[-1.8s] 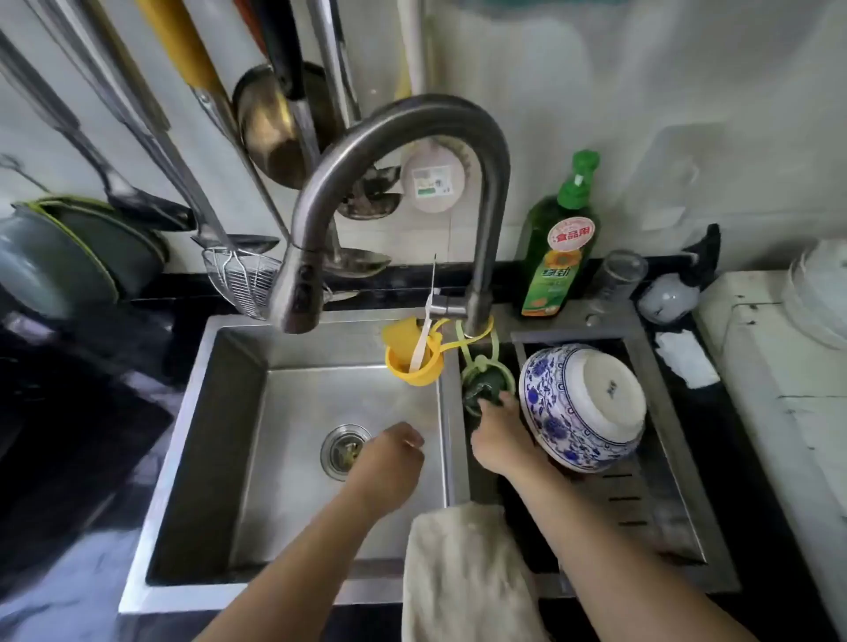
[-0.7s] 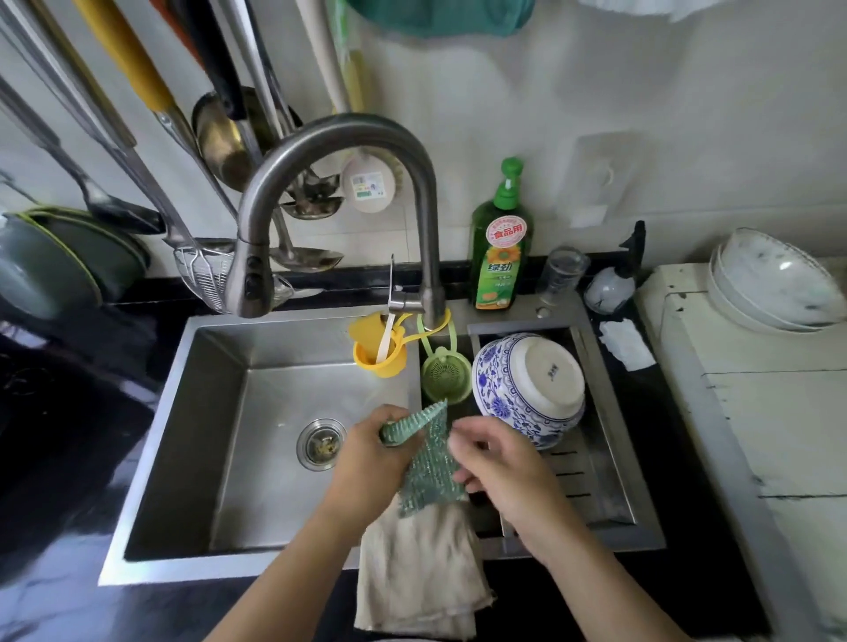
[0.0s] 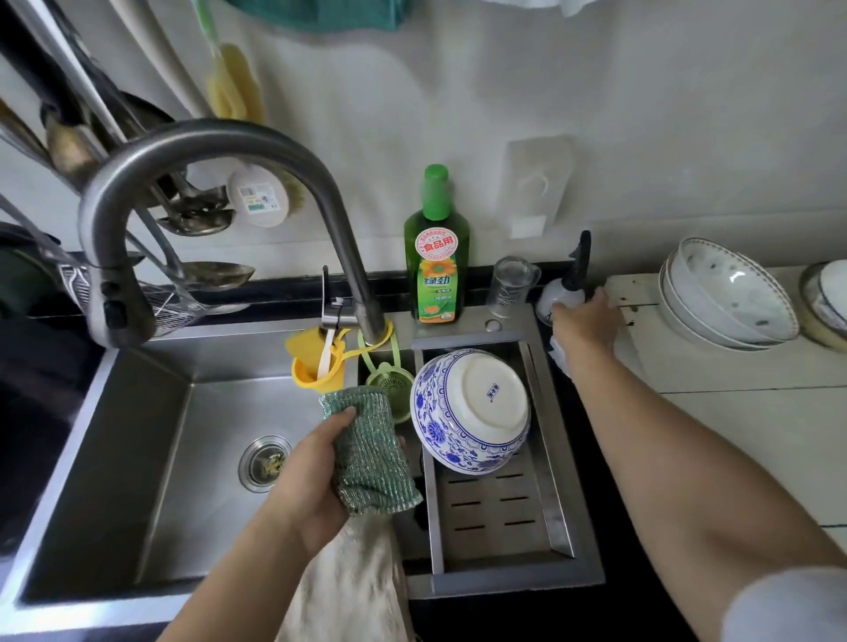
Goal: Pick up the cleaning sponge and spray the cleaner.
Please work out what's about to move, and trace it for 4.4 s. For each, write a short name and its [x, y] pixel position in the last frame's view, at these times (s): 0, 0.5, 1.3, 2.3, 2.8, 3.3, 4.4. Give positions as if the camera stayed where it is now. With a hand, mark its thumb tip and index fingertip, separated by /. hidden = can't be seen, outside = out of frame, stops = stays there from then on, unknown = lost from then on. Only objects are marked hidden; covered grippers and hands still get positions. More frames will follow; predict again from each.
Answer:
green scouring sponge: [368, 450] [295, 474] [85, 498] [69, 496] [74, 494] [103, 508] [80, 510]
white spray bottle with black nozzle: [564, 291] [540, 298] [263, 501] [179, 591] [224, 601] [250, 594] [201, 626]
left hand: [355, 417]/[384, 421] [284, 439]/[310, 442] [48, 476]/[96, 468] [27, 490]/[80, 471] [20, 480]/[64, 463] [49, 503]/[69, 468] [27, 499]/[109, 487]
right hand: [558, 302]/[598, 292] [543, 295]/[551, 299] [202, 483]/[209, 444] [57, 552]/[67, 553] [99, 562]/[109, 569] [121, 555]/[134, 557] [25, 604]/[35, 600]

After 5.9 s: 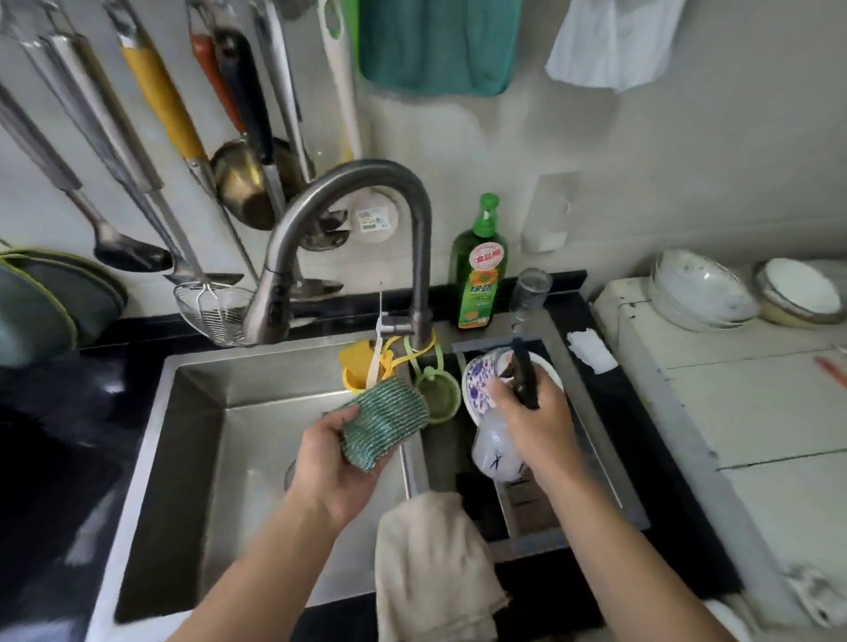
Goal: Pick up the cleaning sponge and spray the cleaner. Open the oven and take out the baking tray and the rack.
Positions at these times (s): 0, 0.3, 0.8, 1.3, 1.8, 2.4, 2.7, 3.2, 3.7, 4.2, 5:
green scouring sponge: [381, 421] [443, 390] [446, 383] [381, 435] [76, 639] outside [51, 559] [154, 495] [112, 522] [144, 538] [94, 547]
white spray bottle with black nozzle: [504, 430] [561, 348] [573, 299] [578, 297] [578, 297] hidden hidden hidden hidden hidden hidden
left hand: [359, 418]/[382, 400] [427, 383]/[437, 370] [433, 376]/[441, 368] [356, 438]/[381, 416] [77, 607]/[131, 578] outside [17, 548]/[76, 521] outside outside outside outside
right hand: [491, 378]/[497, 370] [581, 294]/[581, 307] [582, 266]/[586, 264] [459, 372]/[450, 373] outside outside [56, 568]/[15, 574] [167, 480]/[161, 473] [126, 505]/[118, 497] [155, 520]/[144, 513] [109, 525]/[92, 520]

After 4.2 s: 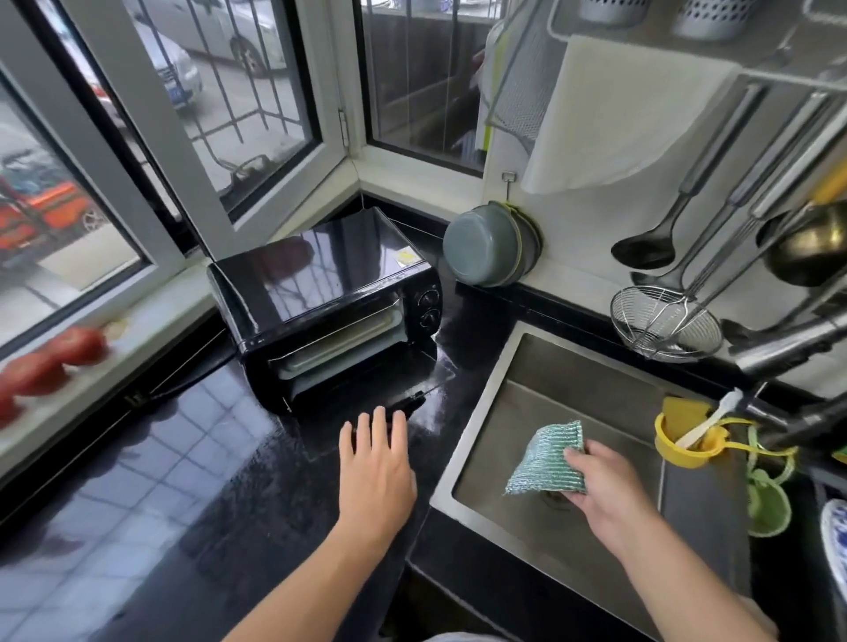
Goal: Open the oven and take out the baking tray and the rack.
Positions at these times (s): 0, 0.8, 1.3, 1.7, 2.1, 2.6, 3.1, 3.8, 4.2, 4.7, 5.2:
green scouring sponge: [548, 461] [528, 445] [538, 457] [550, 489] [513, 532] [469, 543] [478, 502] [515, 443] [536, 481] [498, 522] [511, 526]
metal baking tray: [341, 342] [341, 342] [344, 341] [376, 407] [296, 557] [235, 613] [230, 609] stops
wire oven rack: [339, 331] [339, 331] [339, 331] [339, 331] [339, 331] [339, 331] [339, 331] [340, 334] [377, 413] [232, 623] [220, 618]
left hand: [397, 471]/[390, 424] [353, 420]/[357, 419] [314, 367]/[313, 363] [370, 467]/[371, 459] outside/[290, 641] outside [265, 626]/[278, 604] [320, 342]/[328, 336] [372, 468]/[382, 460] outside outside
right hand: [565, 454]/[553, 443] [547, 438]/[535, 426] [558, 449]/[546, 439] [570, 479]/[555, 467] [530, 520]/[514, 507] [482, 526]/[465, 526] [493, 490]/[478, 484] [532, 436]/[518, 427] [551, 472]/[537, 463] [511, 510]/[496, 501] [524, 512]/[507, 502]

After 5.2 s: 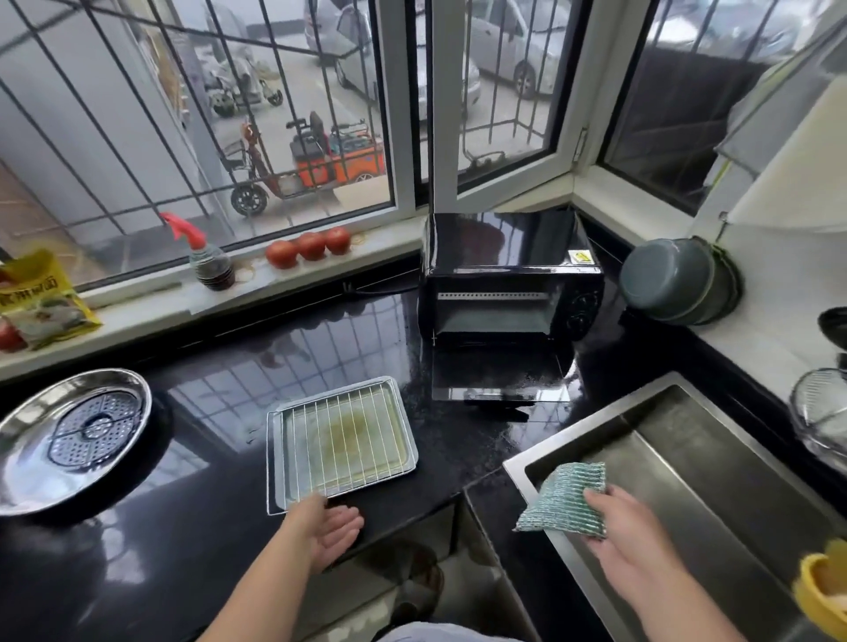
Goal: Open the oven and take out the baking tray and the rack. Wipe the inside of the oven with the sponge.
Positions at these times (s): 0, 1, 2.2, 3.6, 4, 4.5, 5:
green scouring sponge: [565, 500] [456, 380] [507, 380] [449, 328] [449, 331] [448, 342] [449, 335]
left hand: [329, 502]/[352, 516] [447, 377]/[459, 374] [440, 417]/[436, 387] [441, 394]/[399, 336] stops
right hand: [583, 496]/[571, 481] [473, 373]/[475, 359] [537, 379]/[535, 368] [444, 350]/[437, 342] [446, 344]/[438, 340] [444, 380]/[435, 346] [452, 357]/[441, 347]

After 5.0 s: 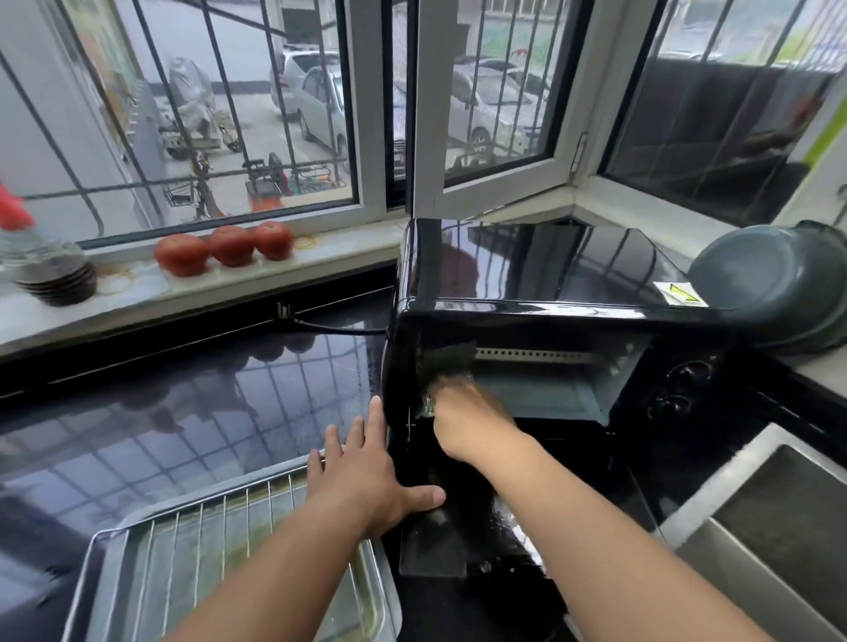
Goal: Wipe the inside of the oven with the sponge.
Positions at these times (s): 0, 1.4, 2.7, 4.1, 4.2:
green scouring sponge: [446, 375] [442, 384] [496, 390] [579, 399] [575, 388]
right hand: [453, 412]/[433, 396] [445, 438]/[424, 398] [510, 428]/[480, 390] [575, 461]/[564, 432] [576, 434]/[565, 415]

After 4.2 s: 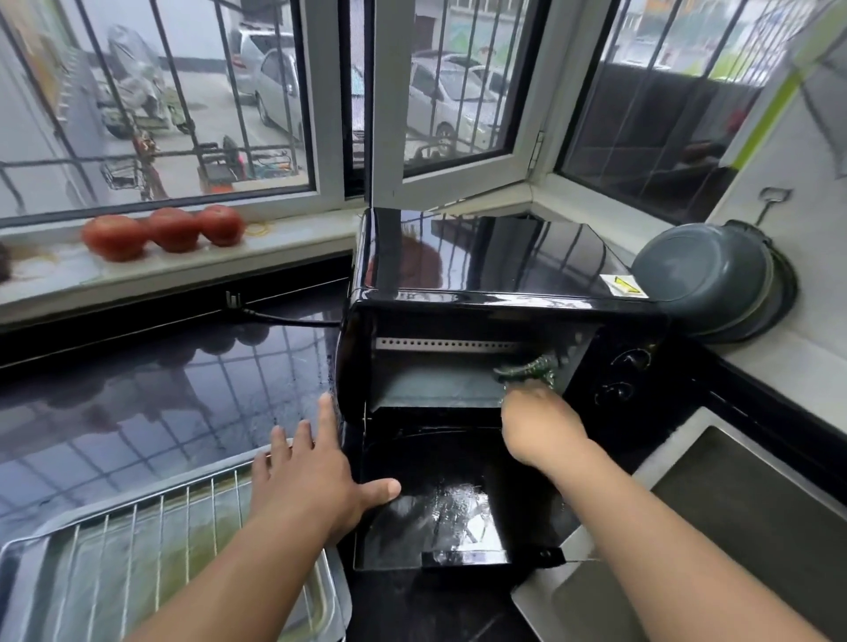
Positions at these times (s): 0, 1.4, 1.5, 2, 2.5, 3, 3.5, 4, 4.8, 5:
green scouring sponge: [527, 376] [403, 375] [401, 383] [400, 368] [523, 358] [527, 369] [438, 367] [408, 373] [531, 373] [532, 375]
left hand: [398, 468]/[313, 382] [399, 470]/[324, 387] [400, 470]/[323, 388] [398, 471]/[323, 390] [400, 469]/[320, 395] [400, 469]/[320, 391] [400, 468]/[322, 388] [398, 470]/[320, 388] [403, 462]/[325, 400] [387, 469]/[324, 419]
right hand: [527, 420]/[518, 402] [399, 421]/[386, 395] [397, 449]/[379, 405] [409, 402]/[391, 389] [519, 402]/[508, 397] [531, 422]/[514, 400] [454, 424]/[435, 386] [408, 431]/[401, 379] [529, 429]/[515, 381] [528, 423]/[519, 378]

